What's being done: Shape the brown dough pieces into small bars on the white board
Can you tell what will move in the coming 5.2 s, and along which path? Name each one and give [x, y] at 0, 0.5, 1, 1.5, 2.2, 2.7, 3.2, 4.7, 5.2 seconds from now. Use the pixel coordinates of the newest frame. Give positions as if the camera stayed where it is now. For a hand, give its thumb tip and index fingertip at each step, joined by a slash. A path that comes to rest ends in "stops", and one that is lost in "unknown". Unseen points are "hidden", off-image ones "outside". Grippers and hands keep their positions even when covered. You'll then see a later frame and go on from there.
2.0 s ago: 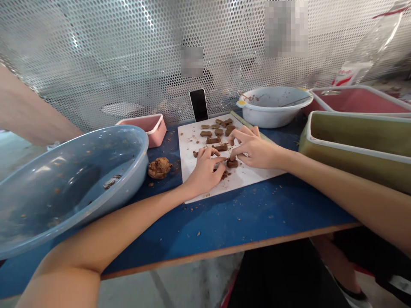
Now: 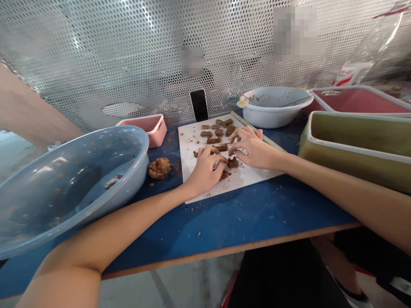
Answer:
right hand: [236, 152]/[231, 159] [228, 156]/[230, 158] [229, 157]/[231, 160] [229, 155]/[231, 159] [229, 155]/[236, 159] [230, 156]/[238, 158] [227, 153]/[239, 156] [230, 156]/[238, 157] [230, 156]/[237, 159]

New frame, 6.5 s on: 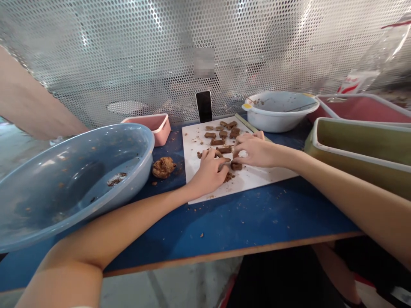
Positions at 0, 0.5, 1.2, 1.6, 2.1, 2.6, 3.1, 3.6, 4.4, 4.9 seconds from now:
right hand: [233, 158]/[237, 160] [232, 160]/[236, 162] [233, 156]/[236, 160] [234, 158]/[236, 161] [235, 157]/[237, 163] [233, 157]/[235, 162] [237, 151]/[237, 158] [235, 149]/[231, 148] [243, 153]/[236, 156] [239, 158]/[233, 159]

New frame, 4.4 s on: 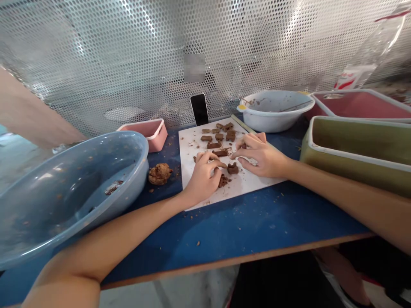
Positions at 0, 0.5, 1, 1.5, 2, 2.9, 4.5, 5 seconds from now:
right hand: [238, 157]/[232, 160] [235, 163]/[229, 163] [236, 159]/[235, 167] [236, 163]/[236, 171] [236, 163]/[238, 171] [234, 166]/[236, 171] [238, 154]/[230, 155] [320, 128]/[320, 139]

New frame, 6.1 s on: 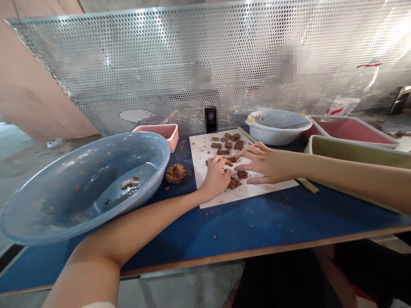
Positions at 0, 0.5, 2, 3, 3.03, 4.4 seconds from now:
right hand: [246, 181]/[237, 171] [245, 184]/[239, 174] [248, 153]/[243, 163] [246, 162]/[244, 168] [246, 162]/[243, 167] [247, 162]/[239, 166]

